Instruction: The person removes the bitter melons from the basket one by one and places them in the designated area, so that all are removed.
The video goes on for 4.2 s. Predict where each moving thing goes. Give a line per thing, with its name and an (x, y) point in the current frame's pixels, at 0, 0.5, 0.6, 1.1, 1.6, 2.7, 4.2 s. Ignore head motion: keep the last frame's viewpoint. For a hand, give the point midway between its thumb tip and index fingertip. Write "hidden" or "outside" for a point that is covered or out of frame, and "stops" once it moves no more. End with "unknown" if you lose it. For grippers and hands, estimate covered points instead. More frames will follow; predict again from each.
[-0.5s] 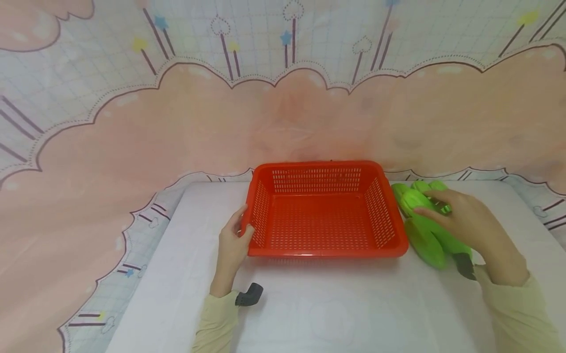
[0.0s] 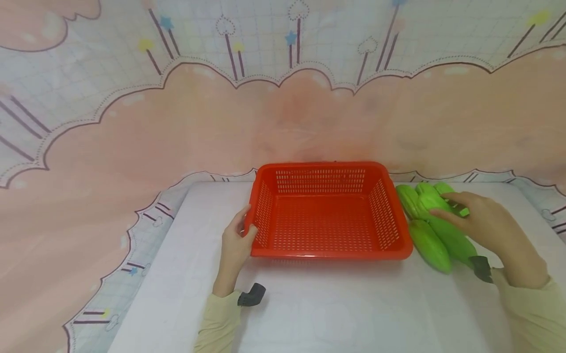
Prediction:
green bitter melon: (440, 214) (453, 218) (456, 218) (469, 221) (477, 228) (483, 242) (482, 246)
right hand: (429, 205) (442, 208) (445, 208) (456, 210) (465, 217) (474, 230) (467, 228)

